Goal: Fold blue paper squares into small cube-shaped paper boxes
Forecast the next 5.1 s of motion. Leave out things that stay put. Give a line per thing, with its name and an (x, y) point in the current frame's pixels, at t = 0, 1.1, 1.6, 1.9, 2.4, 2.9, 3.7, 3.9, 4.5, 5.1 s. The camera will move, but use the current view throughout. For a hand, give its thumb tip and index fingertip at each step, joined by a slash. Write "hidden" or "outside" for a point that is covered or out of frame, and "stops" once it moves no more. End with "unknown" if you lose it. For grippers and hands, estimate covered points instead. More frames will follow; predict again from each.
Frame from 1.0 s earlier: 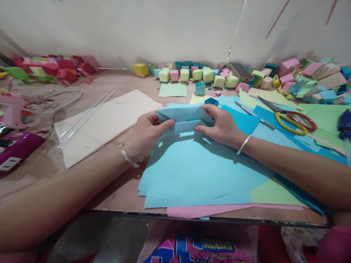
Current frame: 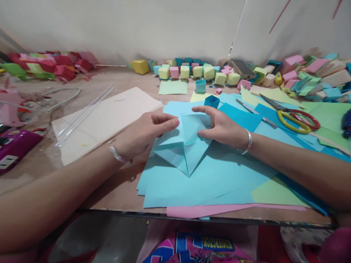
light blue folded paper square: (185, 140) (191, 137) (186, 141) (187, 144) (182, 143) (178, 130) (182, 141) stops
left hand: (180, 123)/(178, 126) (180, 125)/(183, 122) (177, 126)/(179, 127) (179, 123)/(181, 123) (175, 115)/(177, 115) (168, 125)/(172, 113) (175, 139)/(171, 147) (183, 145)/(169, 156) (180, 158)/(166, 165) (178, 168)/(169, 169)
right hand: (198, 132)/(192, 111) (202, 125)/(194, 119) (203, 126)/(194, 129) (201, 128)/(192, 128) (203, 124)/(193, 122) (206, 124)/(193, 111) (191, 141)/(200, 143) (190, 142)/(201, 143) (190, 145)/(203, 143) (189, 146)/(203, 143)

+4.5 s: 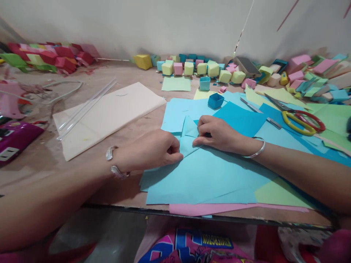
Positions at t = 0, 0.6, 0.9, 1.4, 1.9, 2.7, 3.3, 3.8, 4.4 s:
light blue folded paper square: (188, 140) (187, 140) (187, 141) (185, 143) (185, 143) (185, 145) (183, 144) (184, 143) (182, 147)
left hand: (182, 156)/(168, 162) (180, 165)/(171, 166) (184, 164)/(170, 170) (172, 161)/(165, 161) (173, 148)/(171, 151) (174, 156)/(172, 153) (171, 157)/(173, 152) (179, 156)/(173, 153) (177, 163)/(172, 153)
right hand: (192, 143)/(205, 141) (191, 144)/(206, 141) (191, 145)/(205, 141) (191, 146)/(205, 141) (193, 147)/(204, 145) (189, 147)/(200, 140) (193, 156)/(182, 155) (194, 156)/(180, 158) (191, 161)/(179, 163)

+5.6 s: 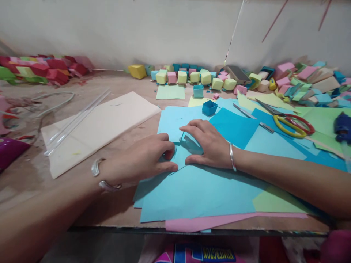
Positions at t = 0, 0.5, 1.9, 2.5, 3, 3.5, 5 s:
light blue folded paper square: (181, 153) (186, 153) (190, 150) (178, 155) (185, 155) (182, 154) (184, 143)
left hand: (179, 167)/(169, 161) (177, 166)/(168, 162) (192, 176)/(194, 163) unknown
right hand: (186, 160)/(181, 132) (204, 155)/(200, 147) (201, 151)/(205, 151) (202, 151)/(199, 151) (193, 157)/(193, 152) (193, 161)/(190, 158) (194, 136)/(196, 137)

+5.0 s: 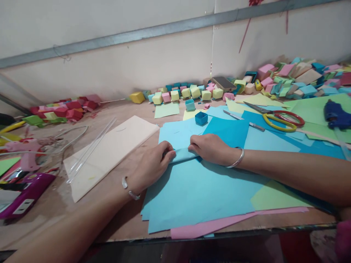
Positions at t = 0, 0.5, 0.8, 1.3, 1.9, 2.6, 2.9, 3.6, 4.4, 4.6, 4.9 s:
light blue folded paper square: (183, 154) (182, 152) (181, 153) (180, 146) (180, 127) (179, 128) (182, 133) (181, 134) (184, 134) (180, 131) (182, 132)
left hand: (173, 151)/(172, 154) (178, 154)/(175, 146) (179, 158)/(173, 146) (175, 149)/(168, 147) (184, 135)/(184, 132) (183, 135)/(181, 142) (184, 138)/(178, 148) (181, 136)/(176, 144) (185, 141)/(178, 148) (183, 138)/(176, 145) (184, 140)/(178, 143)
right hand: (191, 147)/(194, 147) (191, 146)/(194, 147) (189, 148)/(194, 148) (189, 141)/(194, 143) (192, 131)/(202, 136) (193, 127)/(198, 125) (199, 118)/(197, 123) (200, 118)/(195, 124) (197, 121)/(201, 130) (195, 120)/(199, 130) (194, 122)/(198, 129)

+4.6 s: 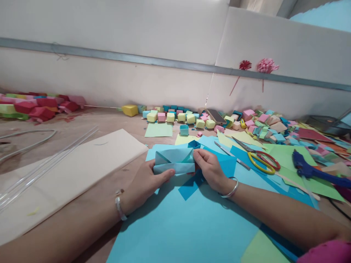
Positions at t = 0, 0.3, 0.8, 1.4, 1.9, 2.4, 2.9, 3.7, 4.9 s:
light blue folded paper square: (175, 161) (176, 162) (177, 164) (177, 166) (175, 164) (176, 162) (178, 163) (180, 163) (176, 168)
left hand: (178, 171)/(168, 175) (179, 173)/(170, 174) (178, 180)/(173, 177) (179, 181)/(176, 178) (177, 168)/(167, 177) (175, 165)/(168, 180) (170, 164)/(166, 173) (168, 162)/(170, 163) (171, 174)/(181, 166)
right hand: (192, 152)/(194, 162) (191, 154)/(193, 161) (190, 158)/(191, 160) (185, 167)/(190, 161) (186, 166)/(188, 165) (186, 165)/(187, 162) (188, 164)/(189, 164) (196, 162)/(192, 160) (190, 177)/(184, 163)

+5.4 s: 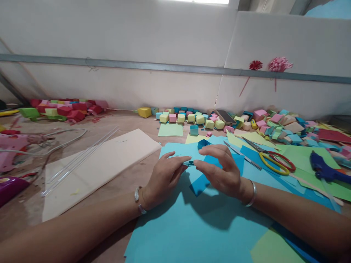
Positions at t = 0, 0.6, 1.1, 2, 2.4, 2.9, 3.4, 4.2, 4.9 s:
light blue folded paper square: (188, 164) (191, 163) (193, 165) (194, 167) (193, 166) (182, 153) (178, 158) (183, 165) (187, 170)
left hand: (185, 167)/(193, 161) (187, 169)/(194, 167) (186, 169)/(190, 173) (188, 172)/(194, 172) (187, 168)/(191, 169) (189, 165)/(187, 162) (190, 167)/(189, 151) (180, 166)/(189, 158) (179, 173)/(192, 168)
right hand: (203, 166)/(195, 166) (201, 161)/(202, 165) (202, 165)/(202, 165) (204, 164)/(202, 160) (205, 158)/(203, 161) (198, 162)/(197, 163) (196, 172)/(190, 173) (202, 169)/(196, 170) (194, 176)/(195, 176)

